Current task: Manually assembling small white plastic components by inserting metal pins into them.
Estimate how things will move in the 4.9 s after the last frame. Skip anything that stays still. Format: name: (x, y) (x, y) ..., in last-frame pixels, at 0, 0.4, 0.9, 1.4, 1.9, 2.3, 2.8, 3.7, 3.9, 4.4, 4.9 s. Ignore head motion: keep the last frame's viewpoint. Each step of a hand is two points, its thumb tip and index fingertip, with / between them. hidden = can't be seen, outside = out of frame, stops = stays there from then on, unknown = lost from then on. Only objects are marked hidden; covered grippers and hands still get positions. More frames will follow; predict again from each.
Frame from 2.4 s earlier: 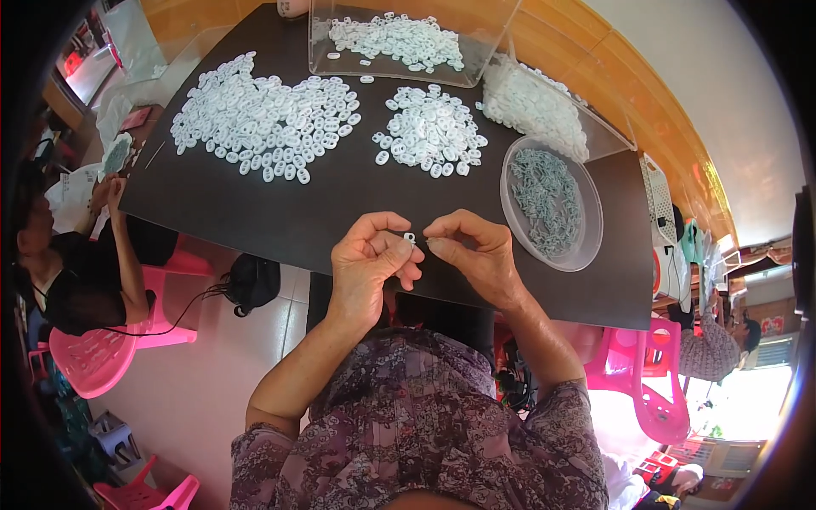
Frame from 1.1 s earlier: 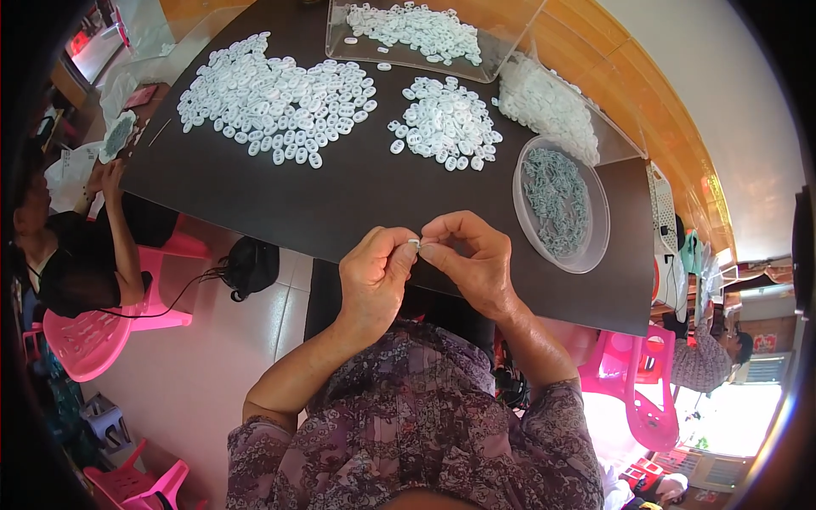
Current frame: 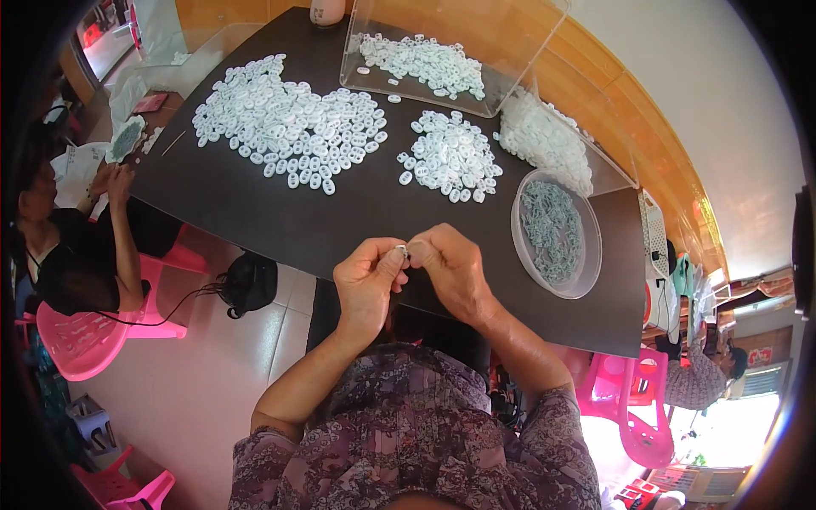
small white plastic insert: (402, 249) (394, 243) (394, 243) (394, 241) (403, 246) (405, 254) (404, 257) (409, 262) (410, 263) (414, 271) (414, 275)
white oval plastic shell: hidden hidden (415, 220) (416, 228) (423, 243) (421, 247) (417, 249) (413, 256) (414, 257) (416, 261) (415, 266)
left hand: (401, 250)/(405, 249) (391, 244)/(396, 238) (391, 244)/(395, 240) (393, 241)/(396, 240) (405, 249)/(405, 239) (409, 256)/(408, 248) (408, 260)/(408, 250) (409, 266)/(411, 243) (412, 265)/(414, 243) (402, 261)/(412, 247) (403, 271)/(409, 249)
right hand: (418, 245)/(418, 247) (413, 186)/(412, 182) (437, 222)/(432, 211) (422, 233)/(427, 229) (433, 246)/(428, 233) (431, 250)/(427, 239) (426, 255)/(422, 240) (424, 261)/(421, 254) (424, 262)/(422, 255) (415, 280)/(422, 254) (415, 285)/(422, 261)

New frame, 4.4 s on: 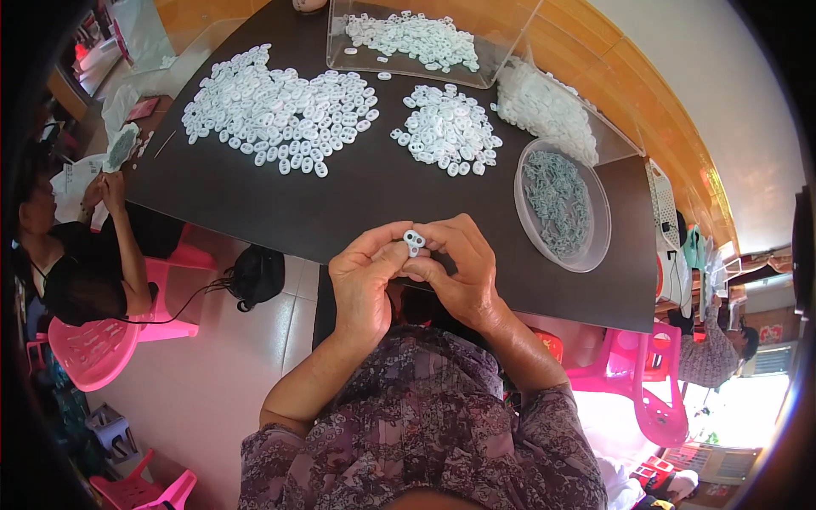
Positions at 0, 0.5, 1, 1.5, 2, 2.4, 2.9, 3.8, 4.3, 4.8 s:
small white plastic insert: (413, 250) (413, 253) (408, 257) (413, 268) (416, 268) (480, 205) hidden hidden hidden hidden
white oval plastic shell: (414, 238) (413, 244) (409, 249) (414, 262) (417, 265) (482, 203) hidden hidden hidden hidden
left hand: (400, 240)/(410, 225) (401, 250)/(406, 227) (395, 253)/(405, 237) (401, 270)/(407, 247) (405, 268)/(413, 256) (403, 221)/(410, 199) (389, 151)/(399, 146) (389, 182)/(389, 176) (407, 201)/(400, 196) (450, 210)/(464, 192)
right hand: (415, 259)/(420, 231) (415, 264)/(420, 238) (406, 265)/(417, 238) (404, 275)/(422, 250) (410, 270)/(424, 253) (496, 207)/(497, 202) (584, 96)/(585, 89) (533, 197)/(532, 193) (526, 191)/(531, 194) (497, 206)/(497, 207)

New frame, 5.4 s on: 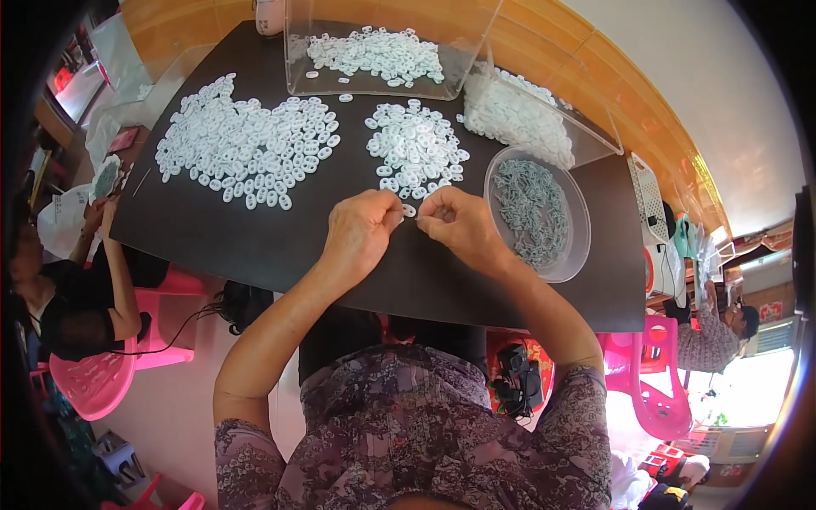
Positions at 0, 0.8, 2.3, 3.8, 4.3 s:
thin metal spring pin: (417, 218) hidden (424, 201) (396, 247) (383, 247)
left hand: (396, 217)/(394, 213) (393, 213)/(391, 210) (398, 188)/(399, 181) (377, 244)/(379, 236) (362, 239)/(363, 236)
right hand: (419, 229)/(422, 220) (406, 213)/(405, 213) (430, 203)/(432, 201) (406, 251)/(405, 245) (393, 251)/(392, 247)

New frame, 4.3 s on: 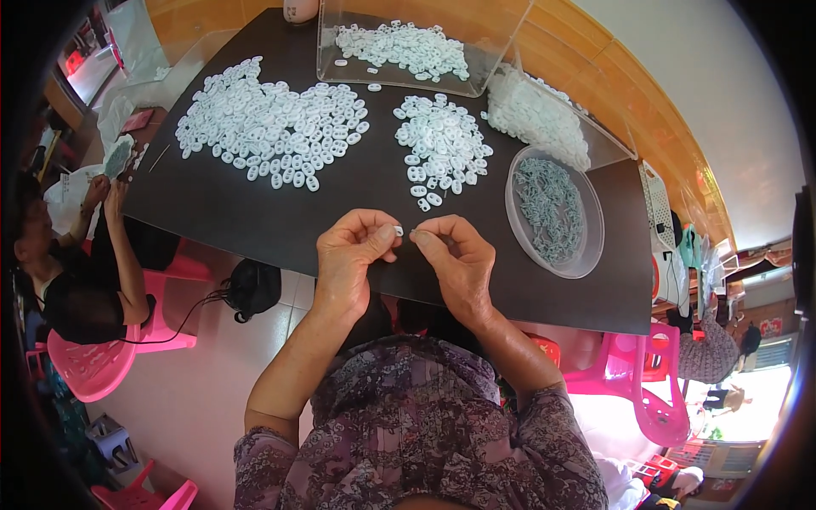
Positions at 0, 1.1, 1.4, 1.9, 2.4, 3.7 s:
thin metal spring pin: (411, 232) (403, 245) (399, 246) (398, 247) (395, 244) hidden
small white plastic insert: (398, 231) (392, 243) (392, 244) (392, 246) (389, 244) hidden
left hand: (391, 223)/(392, 220) (389, 242)/(394, 241) stops
right hand: (420, 237)/(419, 232) (411, 248)/(411, 245) (407, 251)/(409, 249) (405, 249)/(404, 252) (404, 245)/(402, 248) (444, 214)/(442, 203)

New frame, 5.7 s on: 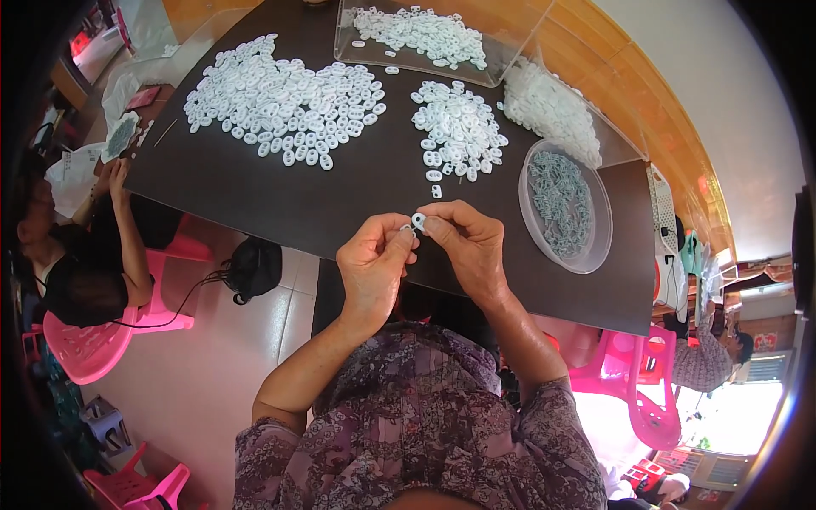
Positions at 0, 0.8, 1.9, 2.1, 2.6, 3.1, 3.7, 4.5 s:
small white plastic insert: hidden (410, 227) (413, 245) (406, 248) (412, 262) (410, 272) (411, 265) hidden
white oval plastic shell: (418, 221) (414, 222) (414, 237) (406, 238) (412, 255) (410, 265) (412, 261) hidden
right hand: (429, 223)/(424, 214) (421, 235)/(422, 221) (413, 255)/(420, 228) (406, 257)/(413, 229) (405, 266)/(420, 242) (401, 274)/(416, 250) (401, 269)/(413, 250) (602, 87)/(604, 83)

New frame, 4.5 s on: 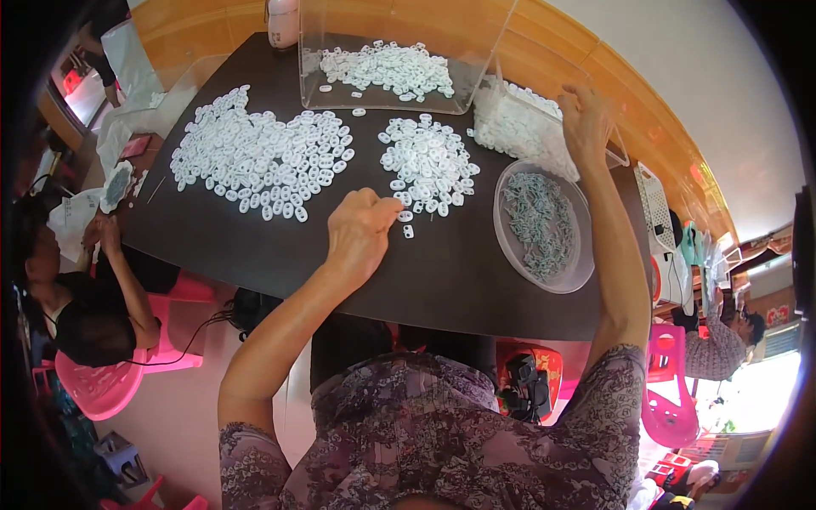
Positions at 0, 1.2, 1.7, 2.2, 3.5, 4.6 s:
small white plastic insert: (408, 231) hidden (394, 262) (388, 285) stops
thin metal spring pin: hidden hidden (419, 266) (396, 285) (389, 286) (388, 281)
left hand: (389, 214)/(397, 209) (419, 233)/(417, 230) (396, 264)/(398, 257) (388, 282)/(392, 281) (386, 288)/(385, 289) (383, 283)/(387, 279)
right hand: (567, 97)/(570, 92) (447, 231)/(446, 231) (428, 272)/(428, 261) (404, 287)/(407, 276) (396, 289)/(400, 280) (395, 282)/(395, 277)

